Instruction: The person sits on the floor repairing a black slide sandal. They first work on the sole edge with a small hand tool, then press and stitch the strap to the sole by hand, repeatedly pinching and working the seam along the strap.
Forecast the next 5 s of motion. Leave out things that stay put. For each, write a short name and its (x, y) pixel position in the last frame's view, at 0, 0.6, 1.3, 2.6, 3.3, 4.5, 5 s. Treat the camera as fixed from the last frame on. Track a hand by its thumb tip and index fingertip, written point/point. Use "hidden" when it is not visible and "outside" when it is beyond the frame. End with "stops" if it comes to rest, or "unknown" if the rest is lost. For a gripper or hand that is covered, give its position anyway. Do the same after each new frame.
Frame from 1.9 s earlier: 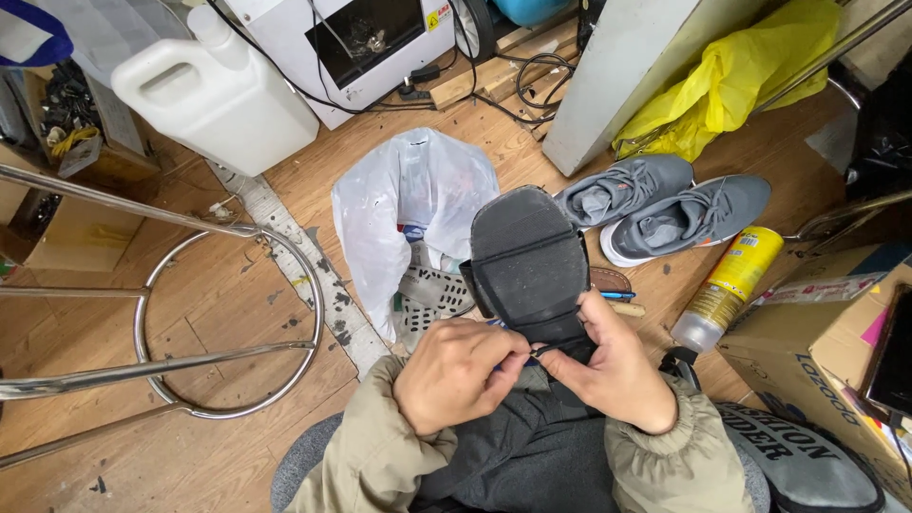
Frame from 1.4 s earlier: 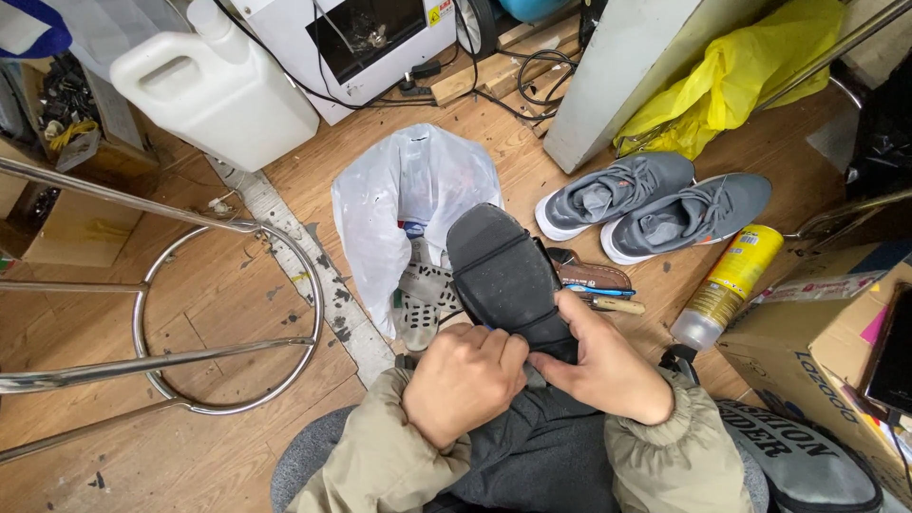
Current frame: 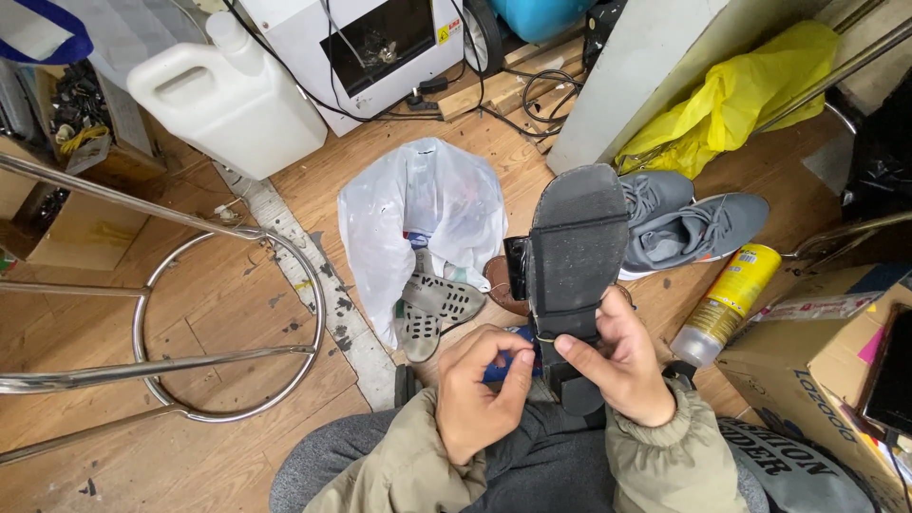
black slide sandal: (573, 282) (536, 281) (571, 297) (567, 301) (565, 296) (540, 293) (562, 287)
left hand: (528, 358)/(525, 348) (555, 385)/(547, 329) (568, 389)/(549, 321) (566, 392)/(545, 325) (566, 388)/(548, 322) (555, 369)/(543, 323) (561, 375)/(538, 303)
right hand: (562, 347)/(563, 288) (564, 336)/(569, 309) (556, 358)/(562, 345) (576, 367)/(570, 344) (564, 381)/(571, 333) outside/(518, 487) (555, 328)/(544, 306)

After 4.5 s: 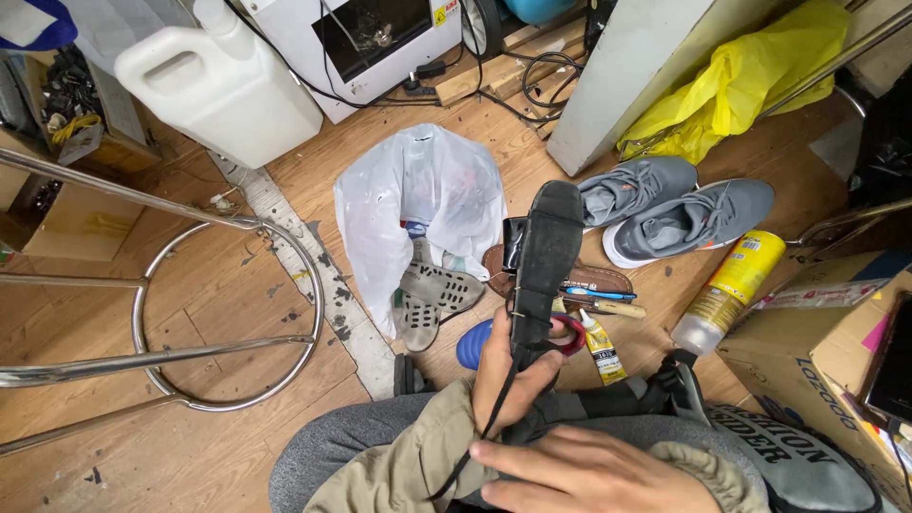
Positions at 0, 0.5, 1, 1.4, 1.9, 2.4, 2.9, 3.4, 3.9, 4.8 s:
black slide sandal: (540, 282) (562, 276) (572, 280) (574, 278) (576, 280) (582, 280) (577, 283) (573, 283) (576, 280) (563, 281)
left hand: (556, 359)/(543, 313) (561, 365)/(537, 293) (531, 332)/(528, 324) (528, 342)/(524, 357) (534, 357)/(536, 366) (542, 356)/(538, 345) (528, 345)/(541, 325) (536, 352)/(546, 341) (544, 351)/(544, 317) (532, 346)/(543, 306)
right hand: (543, 505)/(517, 479) (555, 318)/(544, 295) (573, 320)/(562, 290) (575, 319)/(569, 286) (566, 341)/(563, 287) (562, 352)/(569, 290) (561, 358)/(564, 294) (557, 359)/(561, 291) (578, 358)/(567, 286) (554, 339)/(548, 328)

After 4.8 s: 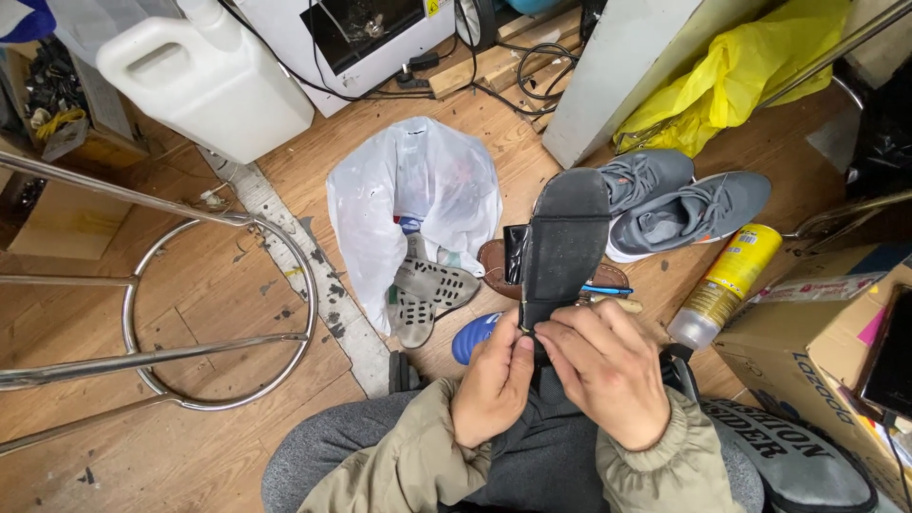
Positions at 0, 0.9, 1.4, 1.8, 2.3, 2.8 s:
black slide sandal: (559, 278) (561, 281) (577, 290) (563, 286) (558, 282) (570, 280)
left hand: (528, 345)/(538, 303) (530, 342)/(528, 322) (539, 350)/(533, 320) (537, 346)/(529, 326) (530, 350)/(514, 327) (525, 355)/(536, 336)
right hand: (550, 337)/(543, 326) (551, 345)/(548, 332) (559, 355)/(559, 351) (554, 337)/(555, 333) (549, 343)/(551, 335) (552, 346)/(553, 339)

